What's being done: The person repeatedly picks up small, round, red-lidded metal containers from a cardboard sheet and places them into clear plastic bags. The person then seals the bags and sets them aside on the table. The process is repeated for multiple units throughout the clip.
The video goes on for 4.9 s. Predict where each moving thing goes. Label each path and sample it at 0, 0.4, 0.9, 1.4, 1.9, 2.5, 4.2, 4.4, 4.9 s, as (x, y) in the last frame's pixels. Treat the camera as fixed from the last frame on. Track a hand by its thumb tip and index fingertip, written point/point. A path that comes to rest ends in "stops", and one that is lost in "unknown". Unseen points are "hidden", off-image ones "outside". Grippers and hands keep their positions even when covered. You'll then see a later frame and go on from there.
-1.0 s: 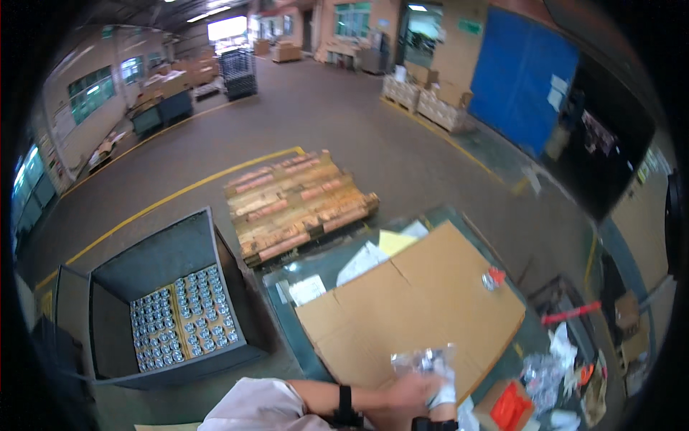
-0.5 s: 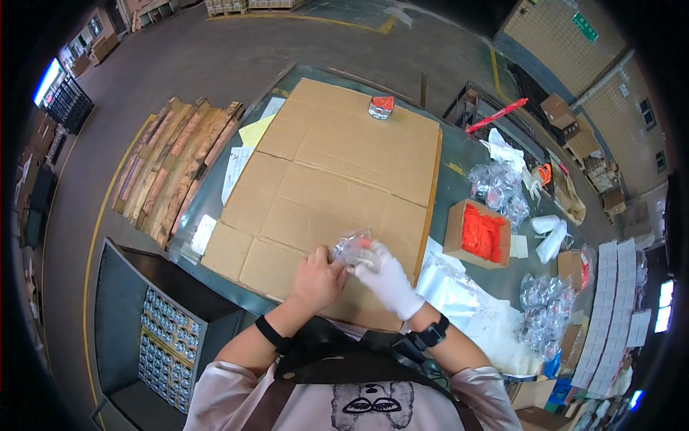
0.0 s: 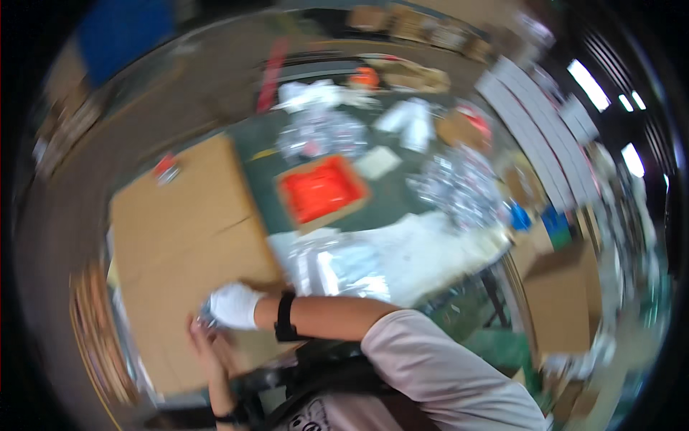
red-lidded metal container: (209, 315) (473, 218) stops
clear plastic bag: (208, 315) (473, 216) (473, 222) stops
red-lidded metal container: (166, 169) (166, 169) (166, 169) (166, 169) (173, 174) (198, 299) (208, 320) (346, 265) (486, 168)
clear plastic bag: hidden hidden hidden (190, 276) (145, 275) (176, 297) (207, 319) (347, 265) (488, 166)
left hand: (194, 324)/(189, 313) (342, 279)/(335, 276) (351, 264)/(346, 265) (174, 302)/(175, 299) (168, 291)/(163, 287) (209, 297)/(208, 293) (221, 319)/(209, 304) (240, 318)/(228, 306) (392, 268)/(388, 263)
right hand: (220, 315)/(224, 308) (471, 210)/(470, 213) (385, 265)/(381, 256) (194, 256)/(211, 260) (177, 173)/(183, 172) (212, 305)/(210, 299) (219, 311)/(223, 307) (344, 267)/(338, 266) (467, 170)/(471, 163)

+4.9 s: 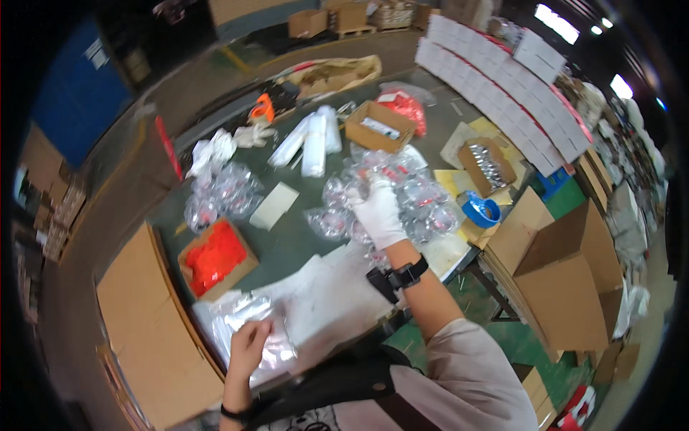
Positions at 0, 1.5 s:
red-lidded metal container: (371, 179) (380, 192)
clear plastic bag: (369, 178) (380, 192)
left hand: (269, 330)/(269, 323) (324, 311)/(328, 305)
right hand: (352, 188)/(360, 175) (269, 272)/(269, 270)

